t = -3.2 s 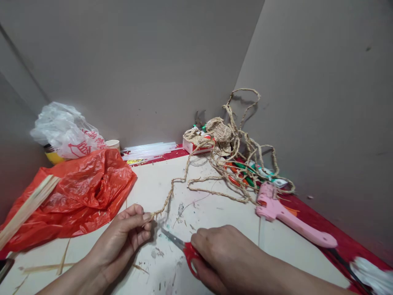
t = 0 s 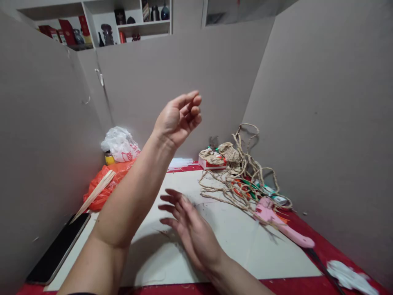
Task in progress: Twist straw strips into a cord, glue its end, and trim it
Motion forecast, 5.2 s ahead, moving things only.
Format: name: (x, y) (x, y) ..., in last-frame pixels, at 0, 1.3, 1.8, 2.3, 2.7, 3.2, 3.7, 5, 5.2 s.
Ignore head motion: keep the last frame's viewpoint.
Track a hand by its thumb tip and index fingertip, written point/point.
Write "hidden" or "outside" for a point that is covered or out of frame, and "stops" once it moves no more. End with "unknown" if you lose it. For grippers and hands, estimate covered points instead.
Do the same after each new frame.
small red-handled scissors: hidden (201, 221) (202, 222) (225, 238) (280, 245) (260, 255) (237, 246) (231, 247) (231, 251)
pink hot glue gun: (278, 223) (278, 223) (278, 223) (278, 223) (278, 223) (273, 214) (271, 211) (294, 229) (309, 244)
left hand: (198, 95)/(200, 96) (257, 226)/(277, 252) unknown
right hand: (180, 197)/(165, 195) (141, 233)/(138, 223) (206, 243)/(204, 242) (211, 245)/(203, 228) (241, 236)/(240, 226) (300, 235)/(288, 223) (317, 237)/(296, 218) (304, 270)/(291, 242) (320, 290)/(309, 262)

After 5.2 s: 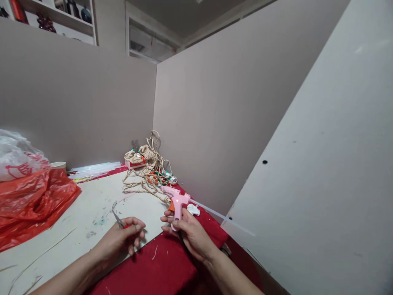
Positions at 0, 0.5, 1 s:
right hand: (173, 223)/(171, 211) (193, 213)/(183, 201) (200, 210)/(186, 198)

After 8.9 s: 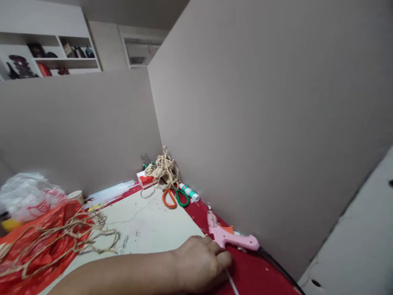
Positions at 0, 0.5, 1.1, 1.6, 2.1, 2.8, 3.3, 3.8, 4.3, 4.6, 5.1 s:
small red-handled scissors: hidden outside (130, 222) (72, 176) (154, 116) (133, 145) (134, 159) (118, 193) (123, 204) (127, 208) (110, 192)
long twisted straw cord: (64, 238) (66, 235) (60, 239) (84, 257) (96, 156) (77, 161) (96, 214) (101, 230) (124, 225) (132, 224) (136, 220)
left hand: (229, 277)/(225, 262) (111, 228)/(112, 231) (101, 216)/(103, 221) (43, 187)/(52, 190) (7, 194)/(3, 200) outside outside/(11, 197) (77, 198)/(88, 191) (101, 230)/(104, 231) (112, 221)/(114, 223) (110, 193)/(115, 195)

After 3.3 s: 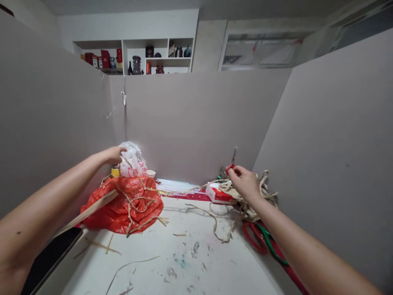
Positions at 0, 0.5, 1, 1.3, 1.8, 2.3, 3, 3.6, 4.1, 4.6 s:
small red-handled scissors: (232, 165) (204, 191) (189, 199) (193, 206) (195, 185) (198, 179) (216, 180) (232, 180) (225, 193) (220, 196)
long twisted straw cord: (161, 193) (164, 209) (177, 216) (184, 220) (196, 222) (195, 216) (175, 184) (169, 204) (171, 206) (168, 209)
left hand: (123, 159)/(127, 152) (170, 176)/(176, 174) (177, 213)/(176, 215) (182, 210)/(182, 213) (198, 187)/(197, 191) (196, 180)/(197, 184) (171, 192)/(168, 198) (155, 195)/(154, 189) (180, 235)/(180, 239) (136, 248)/(135, 256)
right hand: (229, 169)/(230, 177) (202, 190)/(209, 196) (188, 203)/(188, 201) (191, 206)/(191, 204) (197, 192)/(198, 193) (197, 186)/(199, 189) unknown

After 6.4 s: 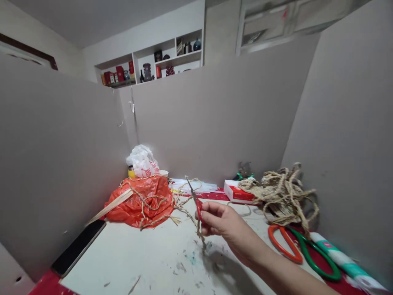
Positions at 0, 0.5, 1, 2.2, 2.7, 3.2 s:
small red-handled scissors: (197, 204) (200, 210) (220, 221) (281, 246) (281, 232) (219, 192)
long twisted straw cord: (175, 202) (173, 194) (169, 195) (180, 197) (183, 205) (172, 209)
right hand: (195, 210)/(202, 219) (197, 214)/(197, 228) (214, 222)/(211, 233) (274, 243)/(270, 248) (275, 232)/(268, 240) (215, 197)/(218, 204)

